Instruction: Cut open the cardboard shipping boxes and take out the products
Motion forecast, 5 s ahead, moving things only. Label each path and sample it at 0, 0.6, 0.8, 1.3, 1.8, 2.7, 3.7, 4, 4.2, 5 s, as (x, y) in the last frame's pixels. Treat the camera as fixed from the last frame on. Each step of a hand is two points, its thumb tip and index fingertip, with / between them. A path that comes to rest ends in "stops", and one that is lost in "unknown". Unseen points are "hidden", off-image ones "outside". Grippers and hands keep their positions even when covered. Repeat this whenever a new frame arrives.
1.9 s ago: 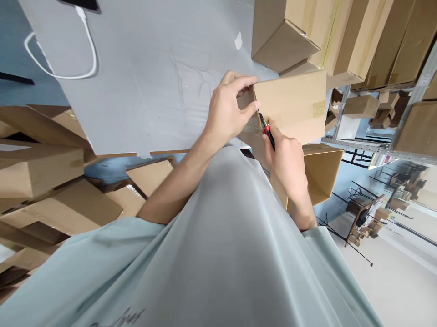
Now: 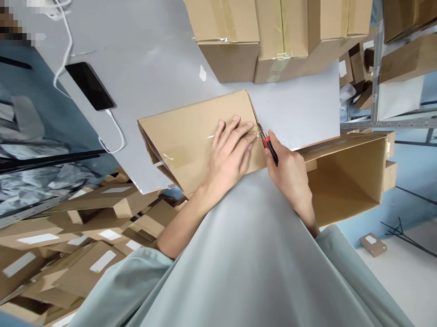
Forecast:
taped cardboard shipping box: (201, 141) (201, 143) (202, 145) (210, 142) (183, 151) (171, 147) (183, 151) (185, 151) (189, 157) (217, 146)
red and black utility knife: (268, 144) (267, 166) (270, 171) (278, 125) (262, 142) stops
peach illustrated booklet: hidden hidden hidden hidden hidden hidden (245, 129) (244, 131) (247, 128) (285, 119)
left hand: (253, 147)/(260, 135) (257, 147)/(261, 134) (234, 147)/(237, 130) (168, 156)/(135, 142) (106, 160)/(108, 157) (99, 160)/(105, 154) unknown
right hand: (268, 151)/(268, 131) (274, 167)/(272, 150) (278, 170)/(278, 152) (285, 130)/(293, 119) (257, 124)/(257, 124) (220, 158)/(226, 132) (240, 129)/(233, 136) (243, 134)/(243, 132) (245, 138)/(257, 128) (279, 131)/(285, 128)

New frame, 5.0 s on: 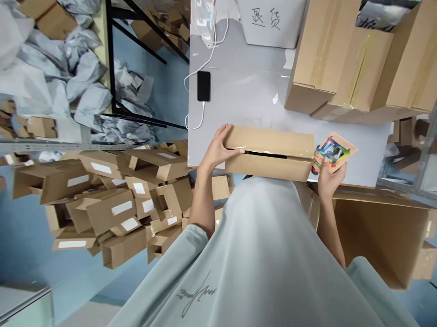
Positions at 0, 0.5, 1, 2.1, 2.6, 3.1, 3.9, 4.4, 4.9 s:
taped cardboard shipping box: (269, 153) (266, 150) (262, 154) (280, 158) (277, 159) (271, 164) (237, 159) stops
peach illustrated booklet: (335, 152) (323, 161) (268, 182) (260, 186) (258, 189) (260, 188) (289, 152) (276, 134) (268, 130)
left hand: (246, 152)/(233, 123) (248, 129)/(242, 123) (247, 116)/(240, 102) unknown
right hand: (326, 159)/(330, 158) (317, 167)/(321, 171) (283, 182)/(274, 179) (275, 188)/(266, 185) (273, 191)/(265, 188) (274, 190)/(266, 187) (289, 155)/(290, 157) (290, 143)/(297, 121) (285, 137)/(287, 139)

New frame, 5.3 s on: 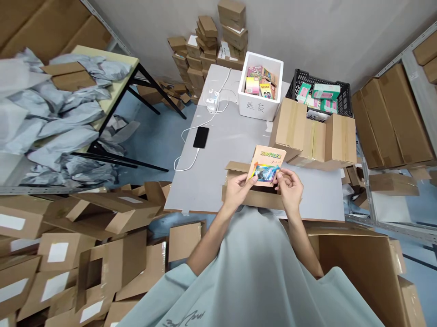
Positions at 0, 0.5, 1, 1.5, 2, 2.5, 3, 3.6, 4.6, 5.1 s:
taped cardboard shipping box: (256, 189) (256, 189) (256, 189) (256, 189) (256, 189) (256, 189) (256, 189) (256, 189) (179, 241) outside
peach illustrated booklet: (266, 166) (277, 163) (272, 157) (267, 164) (269, 158) (273, 169) (266, 165) (254, 83) stops
left hand: (259, 176)/(259, 177) (261, 179)/(256, 165) (262, 179)/(265, 176) (257, 173)/(257, 172) (269, 185)/(270, 179) (260, 181)/(259, 175) (257, 173)/(256, 168) (204, 136)/(197, 130) (147, 274)/(137, 273) outside
right hand: (276, 173)/(278, 172) (282, 171)/(279, 169) (262, 181)/(265, 169) (278, 172)/(273, 175) (262, 181)/(266, 168) (280, 176)/(276, 172) (273, 174)/(271, 167) (304, 163)/(303, 156) (239, 207)/(234, 202) (106, 287)/(122, 279)

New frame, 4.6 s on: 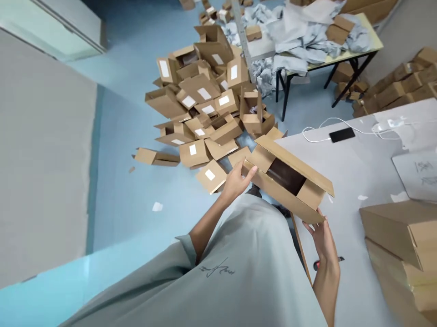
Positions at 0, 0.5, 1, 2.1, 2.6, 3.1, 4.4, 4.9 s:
taped cardboard shipping box: (287, 180) (191, 138) (184, 171) stops
taped cardboard box with white label: outside outside outside outside outside outside (361, 233) (325, 163)
left hand: (256, 168)/(249, 159) (167, 146)/(170, 150) (132, 141)/(130, 142) (368, 265)/(365, 265) outside outside/(360, 310) (332, 204)/(339, 196) (293, 157)/(292, 143)
right hand: (324, 216)/(316, 204) (234, 145)/(235, 149) (181, 130)/(184, 133) outside/(384, 314) outside outside (396, 282)/(394, 284) (356, 190)/(355, 189)

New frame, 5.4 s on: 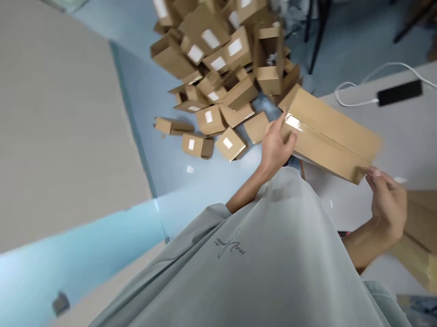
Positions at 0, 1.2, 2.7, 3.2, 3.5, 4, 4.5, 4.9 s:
taped cardboard box with white label: (331, 136) (369, 212) (379, 214) (367, 209) (359, 202) (359, 202) (370, 209) (381, 215)
left hand: (293, 130)/(288, 113) (348, 156)/(341, 166) (351, 158)/(345, 162) (343, 145)/(339, 155) (334, 152)/(324, 161) (341, 152)/(333, 163) (350, 164)/(345, 164) (353, 173)/(344, 178)
right hand: (373, 173)/(363, 169) (358, 240)/(349, 231) unknown

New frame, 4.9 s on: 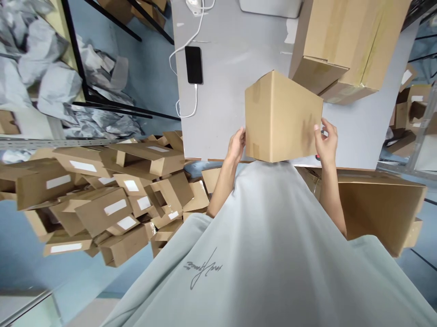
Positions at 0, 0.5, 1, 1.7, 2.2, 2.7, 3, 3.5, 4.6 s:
red and black utility knife: (318, 156) (318, 156) (318, 156) (318, 156) (318, 156) (318, 156) (318, 156) (318, 156) (318, 135)
taped cardboard box with white label: (281, 117) (273, 117) (282, 119) (276, 126) (273, 131) stops
tall taped cardboard box: (326, 42) (326, 42) (326, 42) (326, 42) (326, 42) (335, 25) (352, 50) (367, 44) (367, 44)
cardboard box with yellow tape: (365, 53) (365, 53) (365, 53) (365, 53) (365, 53) (370, 55) (396, 68) (421, 53) (421, 53)
left hand: (242, 125)/(251, 131) (241, 126)/(251, 128) (237, 125)/(242, 127) (242, 134)/(239, 128) (246, 110)/(234, 98) (323, 51)/(308, 49) (341, 81)/(323, 72) (340, 88)/(324, 73) (227, 109)/(235, 110)
right hand: (314, 126)/(317, 120) (283, 137)/(291, 119) (304, 136)/(307, 124) unknown

